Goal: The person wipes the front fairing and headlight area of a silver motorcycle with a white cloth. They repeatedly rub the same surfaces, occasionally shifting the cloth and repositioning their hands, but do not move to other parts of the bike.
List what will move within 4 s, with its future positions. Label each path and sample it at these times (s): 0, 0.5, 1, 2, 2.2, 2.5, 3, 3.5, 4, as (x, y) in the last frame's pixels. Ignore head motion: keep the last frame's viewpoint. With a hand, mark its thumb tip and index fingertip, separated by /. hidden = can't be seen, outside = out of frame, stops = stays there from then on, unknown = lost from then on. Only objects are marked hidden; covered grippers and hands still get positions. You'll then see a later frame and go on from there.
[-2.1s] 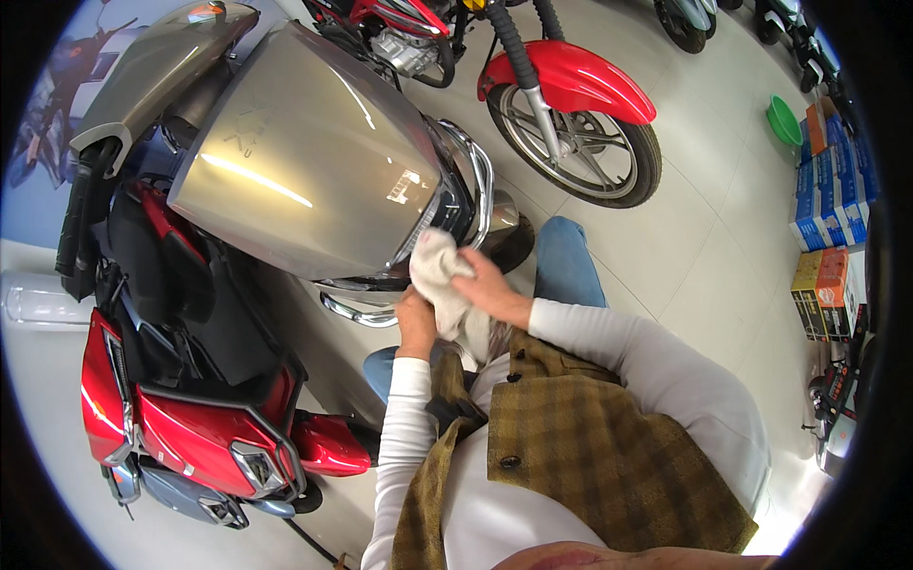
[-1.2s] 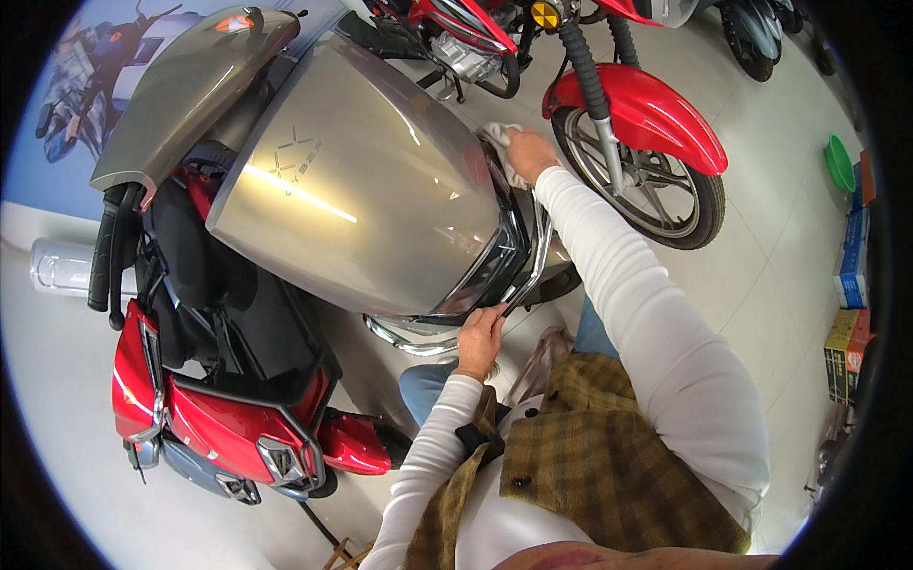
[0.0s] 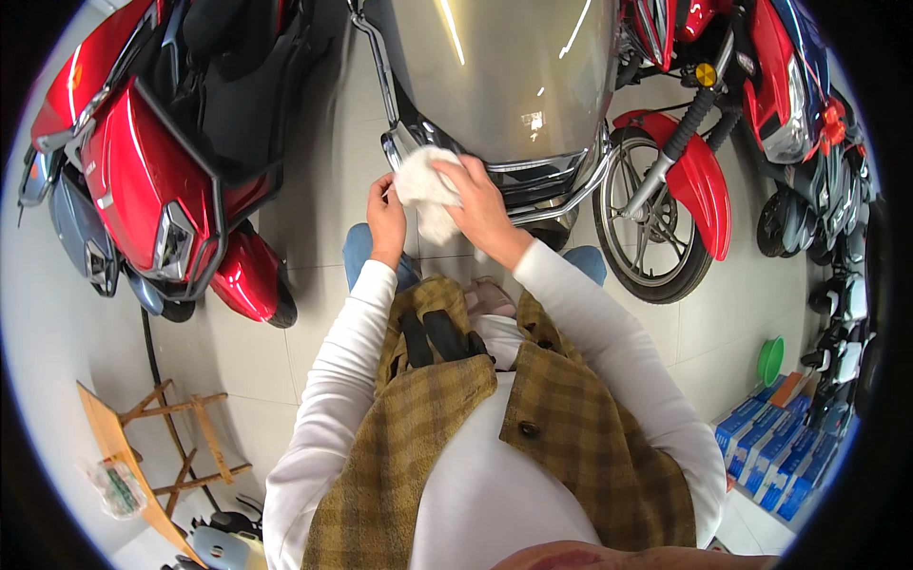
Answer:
white cleaning cloth: (428, 188) (452, 219) (458, 152) (579, 188) (575, 178) (536, 202) (523, 216) (580, 146) (499, 204)
left hand: (396, 187)/(395, 177) (432, 231)/(419, 199) (443, 159)/(435, 134) (509, 208)/(519, 188) (478, 211)/(489, 196) (477, 226)/(489, 203) (461, 231)/(468, 203) (472, 241)/(483, 215) (469, 230)/(474, 208)
right hand: (445, 204)/(437, 168) (461, 232)/(441, 220) (472, 163)/(457, 125) (594, 192)/(603, 170) (578, 171)/(596, 156) (534, 202)/(552, 198) (537, 210)/(537, 191) (582, 130)/(595, 122) (512, 203)/(526, 169)

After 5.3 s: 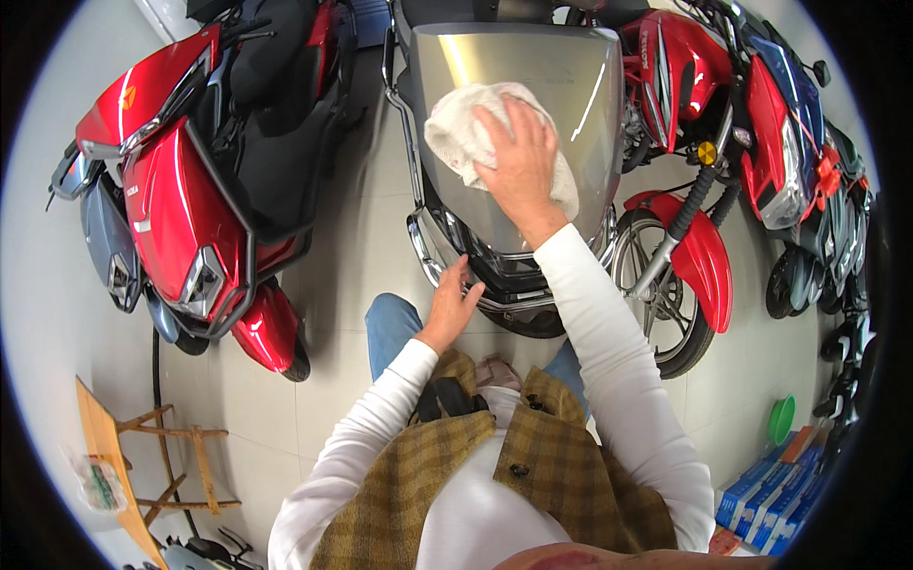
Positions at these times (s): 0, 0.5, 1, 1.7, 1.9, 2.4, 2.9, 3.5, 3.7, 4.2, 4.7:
white cleaning cloth: (485, 140) (503, 257) (501, 89) (586, 134) (576, 174) (579, 176) (576, 254) (716, 277) (701, 259) (686, 229) (712, 305)
left hand: (480, 286)/(462, 255) (473, 277)/(462, 255) (517, 127)/(493, 77) (539, 126)/(537, 83) (536, 134)/(542, 99) (547, 190)/(564, 164) (575, 255)/(598, 242) (655, 289)/(673, 262) (635, 276)/(651, 251) (617, 221)/(626, 213) (613, 207)/(623, 206)
right hand: (479, 163)/(479, 115) (478, 275)/(467, 265) (490, 105)/(497, 66) (591, 137)/(624, 129) (572, 183)/(607, 167) (555, 186)/(582, 162) (578, 245)/(598, 234) (708, 289)/(733, 284) (694, 272)/(715, 253) (688, 213)/(691, 206) (726, 299)/(728, 303)

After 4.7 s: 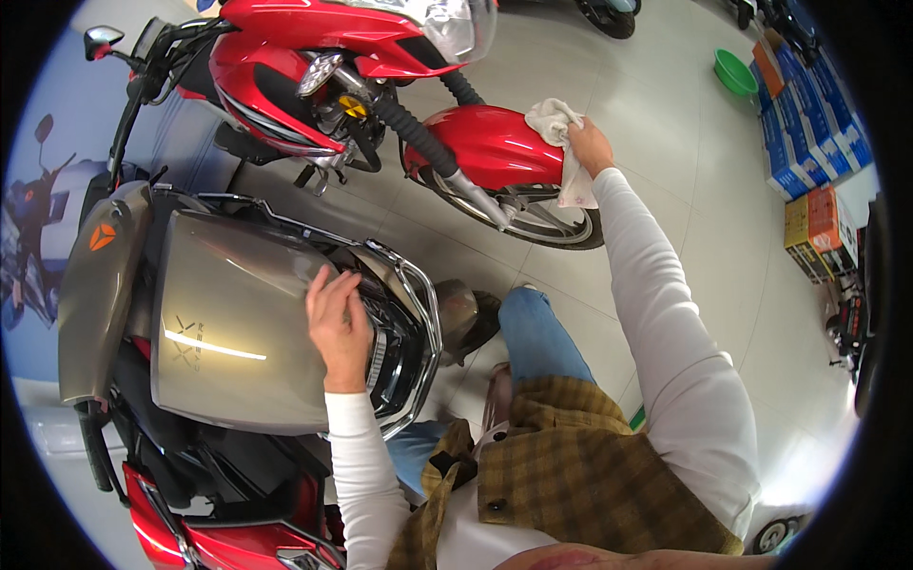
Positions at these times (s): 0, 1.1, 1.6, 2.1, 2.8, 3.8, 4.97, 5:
white cleaning cloth: (564, 142) (261, 35) (361, 44) (348, 15) (385, 40) (493, 71) outside outside
left hand: (352, 293)/(356, 281) (263, 270)/(253, 247) (302, 154)/(271, 118) (368, 86)/(353, 64) (361, 94)/(327, 61) (405, 81)/(383, 10) (355, 73)/(338, 9) (358, 71)/(339, 8)
right hand: (566, 123)/(574, 117) (279, 22)/(238, 17) (415, 60)/(380, 32) (357, 44)/outside (390, 50)/(356, 15) (516, 33)/(496, 27) outside outside

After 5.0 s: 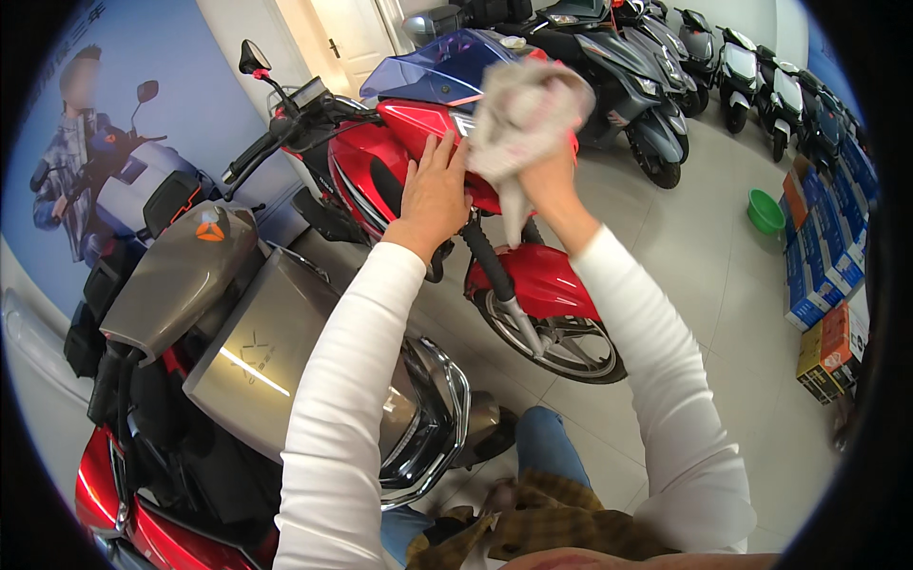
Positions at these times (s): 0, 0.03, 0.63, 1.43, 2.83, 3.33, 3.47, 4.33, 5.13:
white cleaning cloth: (525, 121) (501, 109) (389, 86) (499, 188) (153, 262) (142, 365) (151, 400) (272, 305) (242, 392)
left hand: (463, 199)/(463, 144) (465, 199)/(463, 143) (477, 196)/(467, 147) (485, 271)/(488, 219) (119, 361)/(102, 357) (106, 363)/(108, 354) (107, 359)/(108, 348) (118, 361)/(103, 349) (234, 406)/(208, 388)
right hand: (514, 138)/(525, 112) (495, 116)/(508, 85) (390, 81)/(379, 58) (519, 204)/(521, 173) (144, 264)/(141, 240) (130, 377)/(112, 364) (142, 396)/(125, 376) (256, 293)/(257, 267) (233, 412)/(219, 397)

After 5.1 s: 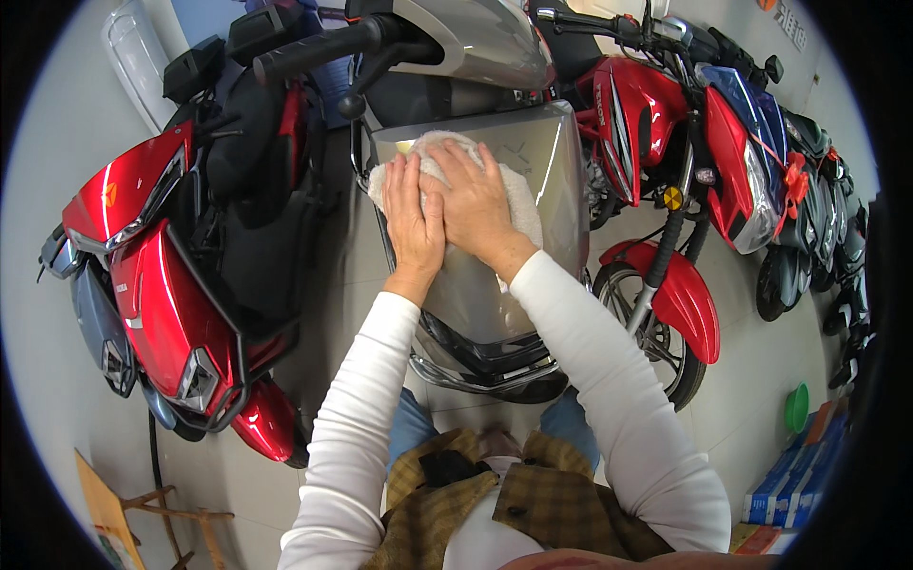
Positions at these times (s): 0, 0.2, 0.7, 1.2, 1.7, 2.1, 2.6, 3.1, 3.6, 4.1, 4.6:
white cleaning cloth: (454, 182) (457, 152) (462, 173) (487, 293) (498, 211) (538, 147) (555, 262) (522, 302) (544, 133) (566, 259) (544, 184)
left hand: (435, 188)/(411, 153) (446, 144)/(432, 112) (448, 172)/(437, 136) (487, 318)/(469, 281) (495, 231)/(487, 187) (550, 128)/(545, 97) (575, 269)/(588, 237) (507, 318)/(515, 285) (514, 238)/(517, 199) (511, 234)/(515, 201) (491, 227)/(496, 198)
right hand: (422, 193)/(417, 169) (434, 152)/(431, 130) (443, 174)/(439, 154) (478, 313)/(472, 297) (490, 229)/(489, 202) (540, 132)/(545, 105) (558, 265)/(577, 242) (502, 315)/(522, 283) (548, 127)/(568, 103) (572, 255)/(594, 246) (543, 195)/(571, 166)

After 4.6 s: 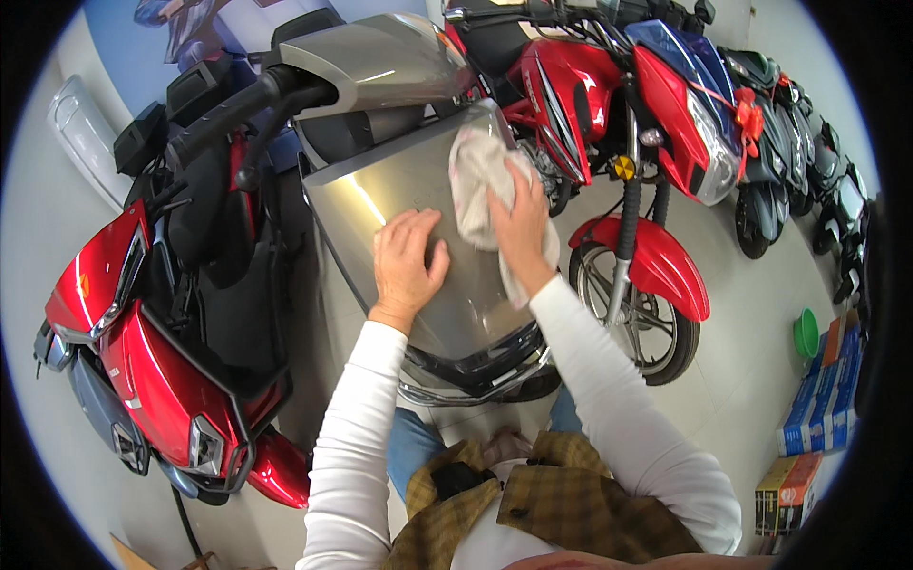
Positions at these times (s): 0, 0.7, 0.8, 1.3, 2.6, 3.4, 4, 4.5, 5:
white cleaning cloth: (485, 188) (356, 190) (366, 186) (480, 134) (501, 360) (544, 279) (551, 291) (531, 362) (559, 336)
left hand: (438, 246)/(435, 216) (439, 247)/(428, 221) (435, 244)/(425, 217) (435, 249)/(422, 214) (436, 245)/(432, 217) (544, 306)/(551, 288) (545, 301)/(551, 290) (504, 402)/(510, 377) (495, 393)/(495, 378)
right hand: (486, 199)/(508, 163) (328, 207)/(316, 176) (346, 195)/(334, 164) (463, 107)/(468, 99) (514, 362)/(527, 331) (542, 263)/(544, 257) (543, 292)/(559, 280) (521, 366)/(547, 353) (560, 338)/(574, 316)

